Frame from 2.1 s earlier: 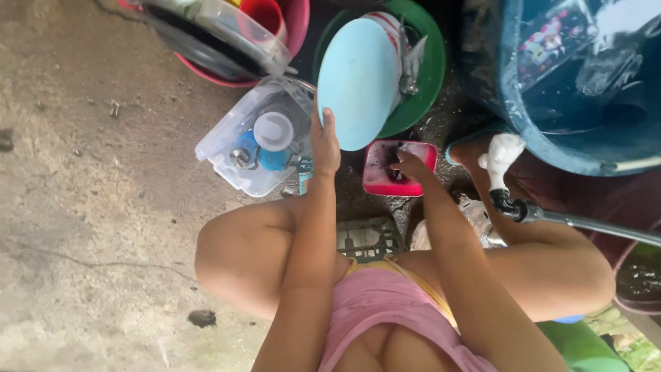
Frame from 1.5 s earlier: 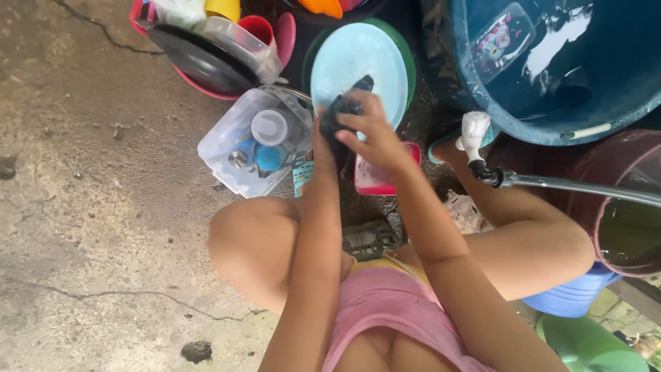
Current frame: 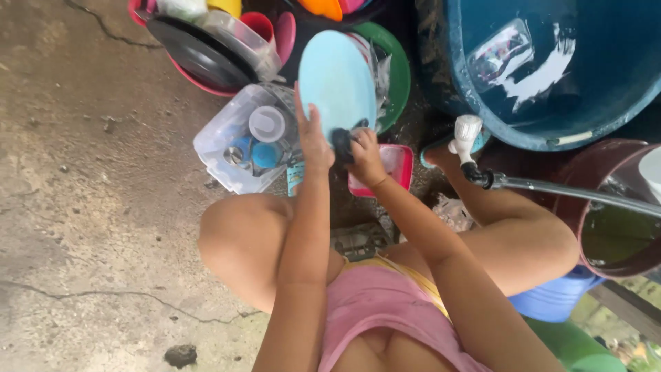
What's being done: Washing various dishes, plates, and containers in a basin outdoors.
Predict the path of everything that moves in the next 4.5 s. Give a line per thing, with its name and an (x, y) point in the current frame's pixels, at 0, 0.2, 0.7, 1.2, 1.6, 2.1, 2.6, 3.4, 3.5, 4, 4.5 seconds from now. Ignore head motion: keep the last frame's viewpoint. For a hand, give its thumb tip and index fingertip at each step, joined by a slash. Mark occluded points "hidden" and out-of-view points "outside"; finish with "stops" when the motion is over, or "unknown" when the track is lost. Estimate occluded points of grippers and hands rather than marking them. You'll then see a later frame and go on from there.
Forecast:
light blue plastic plate: (337, 87) (332, 86) (338, 89) (363, 105) (346, 92) (346, 104) (372, 112) (350, 70) (354, 78) (386, 75) (549, 38)
black scrubbing cloth: (344, 144) (356, 138) (364, 104) (329, 101) (373, 106) (386, 126) (409, 47) (370, 84) (388, 86) (370, 154) (381, 177)
left hand: (311, 105)/(298, 83) (307, 103)/(290, 79) (296, 103)/(292, 77) (318, 109)/(320, 89) (320, 103)/(317, 82) (297, 96)/(295, 85) (370, 147)/(368, 133) (337, 114)/(341, 105) (342, 119)/(343, 106) (368, 103)/(361, 99) (447, 58)/(430, 15)
right hand: (346, 153)/(349, 139) (358, 148)/(359, 136) (366, 128)/(370, 105) (331, 132)/(330, 117) (361, 113)/(366, 109) (396, 145)/(398, 132) (397, 73)/(400, 58) (362, 105)/(372, 84) (387, 82)/(395, 68) (388, 124)/(373, 126) (379, 175)/(381, 164)

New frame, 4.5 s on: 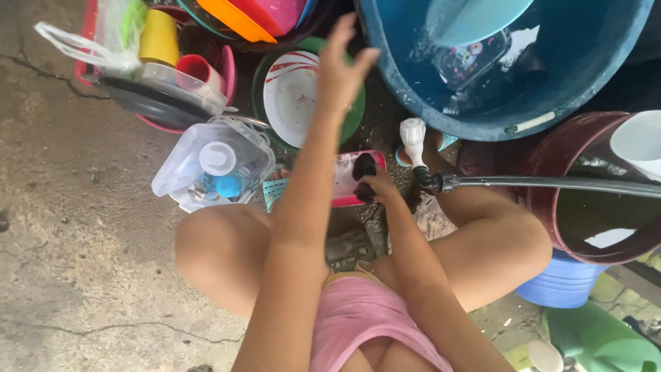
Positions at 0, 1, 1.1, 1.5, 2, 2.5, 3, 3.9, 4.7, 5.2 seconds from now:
black scrubbing cloth: (364, 176) (358, 173) (356, 176) (357, 175) (365, 176) (363, 171) (361, 164) (363, 187) (349, 211) (341, 207)
white plate with red stripes: (291, 98) (316, 102) (317, 107) (314, 108) (308, 110) (300, 102) (310, 123) stops
left hand: (378, 53)/(351, 13) (300, 124)/(295, 124) (300, 128)/(295, 127) (299, 130)/(293, 130) (296, 134)/(289, 131) (292, 132)/(287, 133) (309, 141)/(275, 136) (359, 210)/(354, 201) (361, 216)/(353, 198) (337, 213)/(343, 215)
right hand: (360, 175)/(362, 162) (349, 188)/(345, 181) (350, 187)/(347, 182) (351, 190)/(350, 186) (357, 195)/(342, 187) (357, 180)/(349, 173) (353, 166)/(358, 167) (356, 190)/(354, 194) (348, 201)/(344, 193) (364, 192)/(362, 186)

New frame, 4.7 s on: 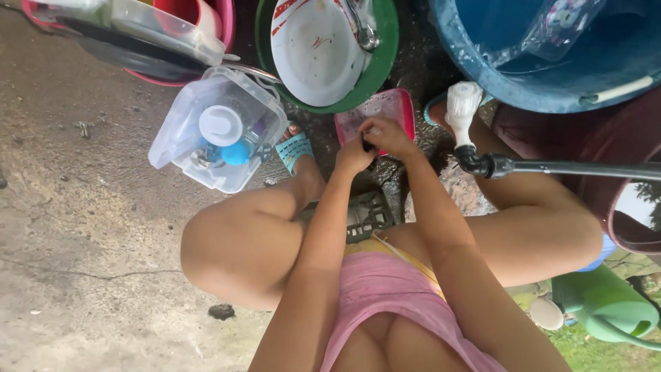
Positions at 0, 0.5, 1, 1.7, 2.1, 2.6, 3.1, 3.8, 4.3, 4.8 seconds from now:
black scrubbing cloth: (369, 145) (356, 140) (384, 122) (376, 136) (399, 132) (381, 114) (402, 108) (390, 128) (396, 126) (405, 120)
left hand: (382, 151)/(373, 130) (353, 148)/(358, 150) (368, 125)/(372, 119) (388, 114)/(393, 97) (401, 99)/(415, 83) (405, 96)/(410, 95) (421, 110)/(423, 89) (388, 94)/(408, 94) (405, 99)/(410, 102) (475, 146)/(469, 107)
right hand: (368, 133)/(363, 124) (381, 122)/(380, 115) (381, 145)/(387, 139) (389, 105)/(384, 80) (411, 91)/(405, 79) (406, 112)/(400, 97) (431, 89)/(416, 78) (401, 110)/(398, 85) (418, 116)/(409, 96) (454, 126)/(449, 101)

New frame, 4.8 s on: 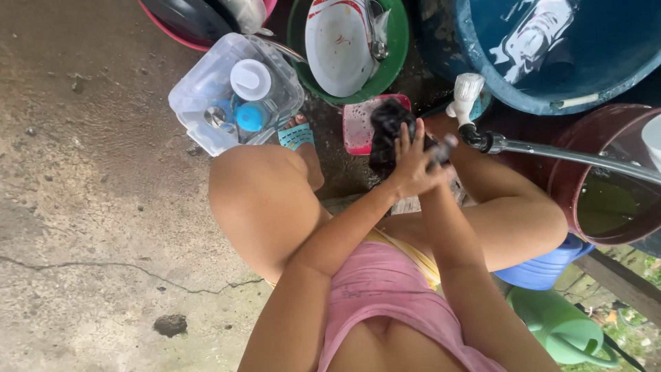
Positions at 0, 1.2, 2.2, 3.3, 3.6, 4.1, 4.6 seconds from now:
black scrubbing cloth: (393, 136) (379, 133) (370, 153) (327, 124) (315, 120) (344, 123) (348, 105)
white plate with red stripes: (340, 42) (340, 42) (331, 71) (324, 55) (311, 52) (329, 60) (320, 43)
left hand: (446, 165)/(442, 135) (388, 139)/(396, 140) (318, 105)/(299, 100) (290, 78)/(297, 61) (266, 74)/(284, 61) (283, 55)/(281, 47) (302, 63)/(296, 42)
right hand: (431, 146)/(430, 124) (389, 133)/(386, 125) (368, 152)/(377, 145) (333, 138)/(331, 109) (306, 147)/(313, 107) (335, 139)/(343, 109) (344, 123)/(341, 98)

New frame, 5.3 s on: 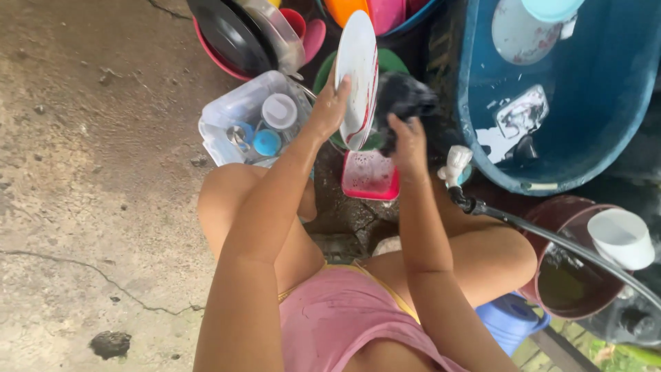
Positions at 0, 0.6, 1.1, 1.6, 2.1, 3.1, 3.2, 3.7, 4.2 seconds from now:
black scrubbing cloth: (403, 103) (360, 100) (384, 73) (403, 62) (360, 100) (371, 123) (384, 117) (378, 95) (372, 88)
white plate with red stripes: (357, 80) (364, 85) (373, 92) (369, 102) (371, 71) (383, 65) (377, 76) (387, 92) (383, 83)
left hand: (350, 77)/(344, 55) (350, 83)/(345, 66) (360, 93)/(360, 79) (362, 95)/(359, 85) (343, 71)/(341, 56) (358, 71)/(356, 48) (356, 70)/(356, 52) (367, 76)/(370, 75) (354, 66)/(355, 64)
right hand: (393, 119)/(392, 113) (352, 112)/(342, 116) (374, 90)/(363, 99) (391, 71)/(381, 75) (353, 117)/(340, 124) (365, 144)/(370, 134) (383, 140)/(383, 123) (368, 109)/(371, 90) (355, 119)/(358, 110)

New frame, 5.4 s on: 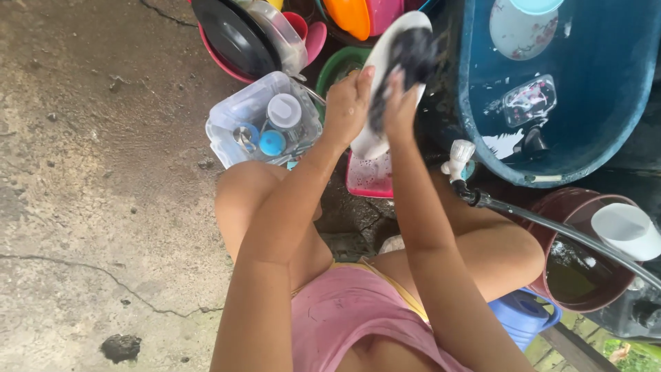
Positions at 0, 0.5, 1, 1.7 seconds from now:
black scrubbing cloth: (407, 62) (422, 46) (368, 83) (406, 48)
white plate with red stripes: (388, 85) (384, 89) (363, 53) (384, 97)
left hand: (370, 70)/(370, 83) (372, 73)/(366, 88) (341, 55)/(345, 65) (381, 74)/(382, 83)
right hand: (394, 75)/(390, 77) (415, 53)/(409, 50) (360, 95)/(367, 93) (397, 67)/(394, 64)

